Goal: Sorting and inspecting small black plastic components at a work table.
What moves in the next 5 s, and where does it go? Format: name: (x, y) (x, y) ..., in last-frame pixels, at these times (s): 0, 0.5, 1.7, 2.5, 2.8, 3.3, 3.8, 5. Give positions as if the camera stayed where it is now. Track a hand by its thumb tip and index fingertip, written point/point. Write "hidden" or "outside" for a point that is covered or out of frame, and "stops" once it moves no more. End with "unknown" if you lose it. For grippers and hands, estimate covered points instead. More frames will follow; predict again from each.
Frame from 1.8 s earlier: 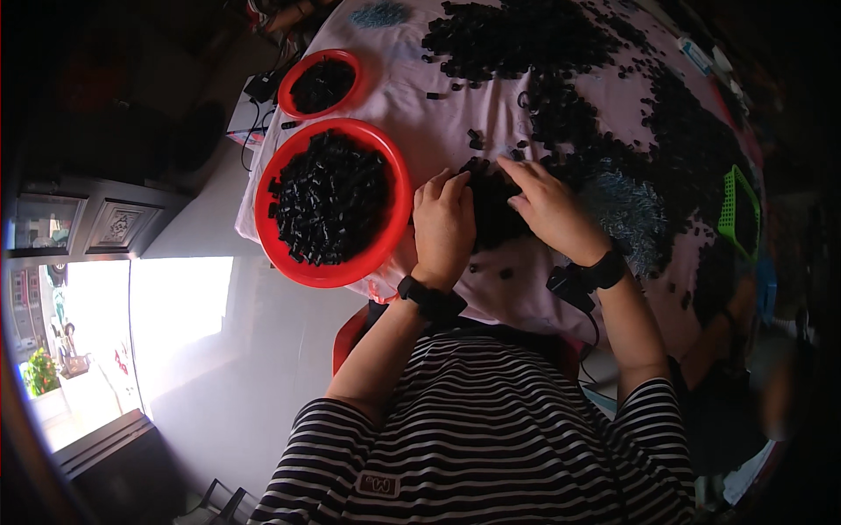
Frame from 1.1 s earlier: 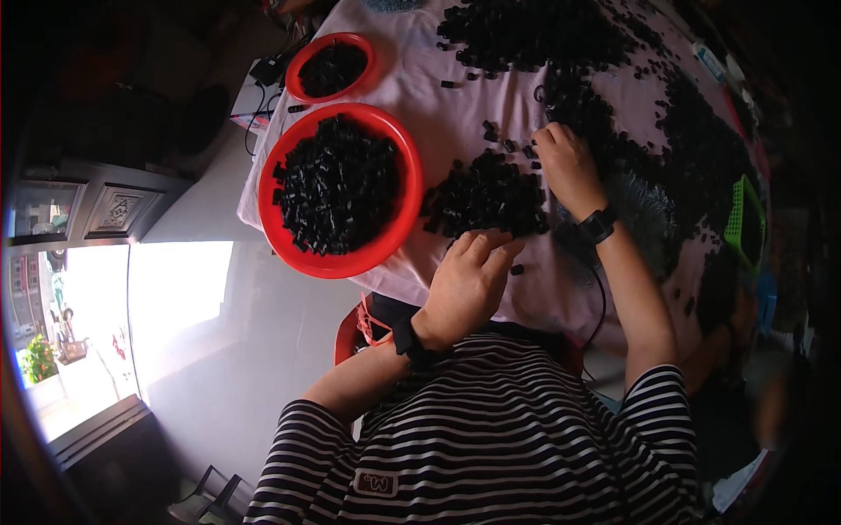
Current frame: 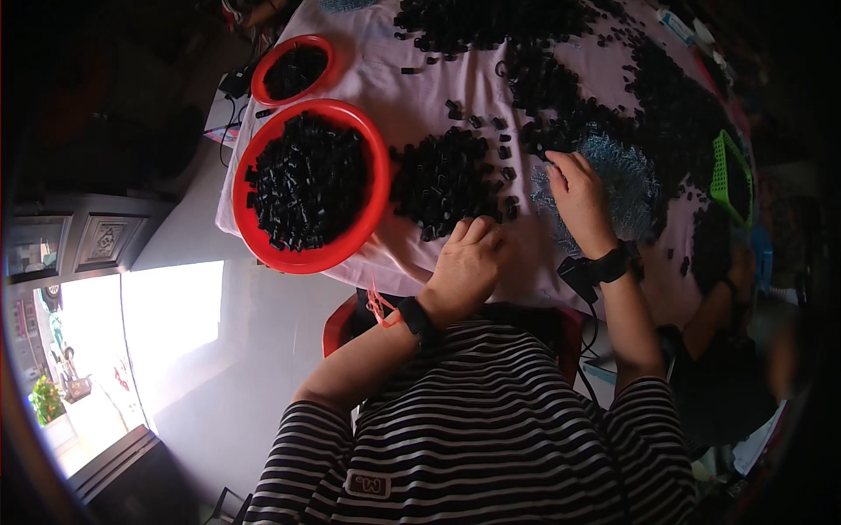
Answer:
small bluish metal spring: hidden hidden hidden hidden hidden hidden (523, 263) (501, 276)
left hand: (495, 265)/(511, 242) (506, 233)/(513, 216) (504, 279)/(503, 287) (503, 285)/(509, 287) (503, 284)/(508, 287) (495, 271)/(509, 279) (489, 269)/(504, 264) (493, 280)/(499, 271)
right hand: (551, 170)/(549, 156) (560, 224)/(560, 213) (566, 247)/(573, 244) (575, 237)/(579, 232) (565, 232)/(570, 228) (569, 232)/(575, 231) (529, 264)/(524, 251) (510, 284)/(500, 266)

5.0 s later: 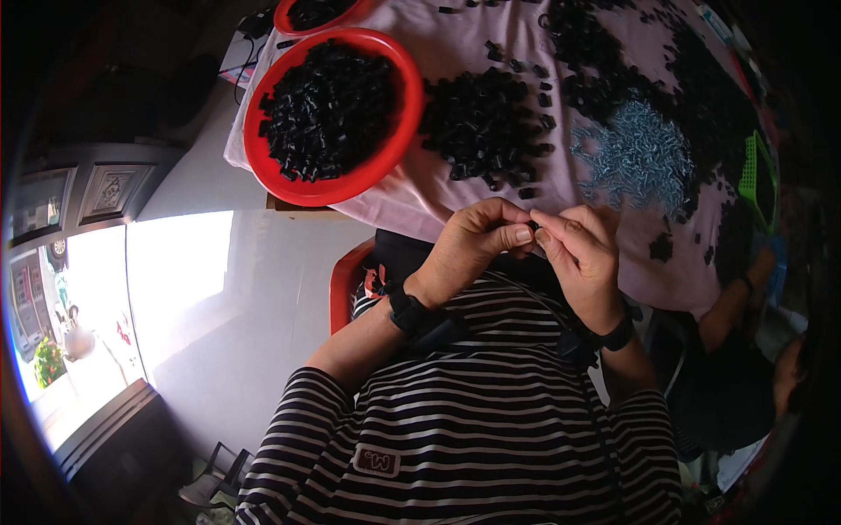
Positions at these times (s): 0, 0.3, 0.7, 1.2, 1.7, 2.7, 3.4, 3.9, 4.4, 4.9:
small black plastic part: (532, 230) (519, 244) (514, 257) (513, 249) (514, 223) (528, 220) hidden hidden (540, 227) (534, 236)
small black plastic part: (527, 193) (527, 193) (527, 193) (526, 193) (526, 193) (527, 205) hidden hidden (542, 222) (535, 231)
left hand: (526, 230)/(531, 222) (513, 241)/(519, 235) (509, 259)/(514, 252) (505, 251)/(514, 244) (508, 230)/(517, 221) (525, 226)/(527, 223) (529, 221)/(535, 226) (532, 222)/(537, 226) (531, 220)/(534, 235) (527, 231)/(531, 242)
right hand: (543, 237)/(536, 214) (527, 249)/(517, 223) (496, 189)/(496, 180) (498, 193)/(500, 195) (537, 201)/(532, 185) (539, 217)/(534, 202) (532, 247)/(534, 209) (529, 242)/(543, 205) (540, 237)/(548, 203) (530, 249)/(540, 217)

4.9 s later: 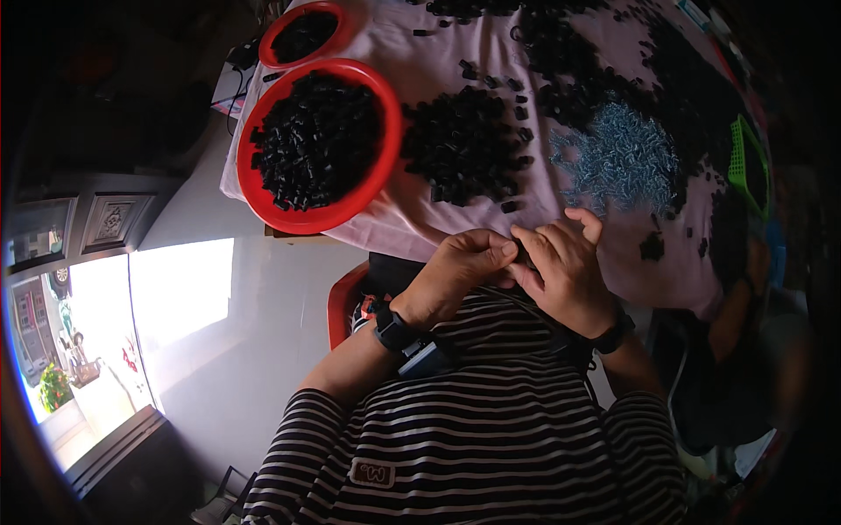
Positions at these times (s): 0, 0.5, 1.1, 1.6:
left hand: (510, 245)/(516, 255) (510, 250)/(516, 246) (511, 211)/(508, 203) (521, 234)/(520, 224)
right hand: (515, 261)/(522, 230) (572, 195)/(572, 184) (571, 195)/(566, 184) (582, 188)/(583, 164)

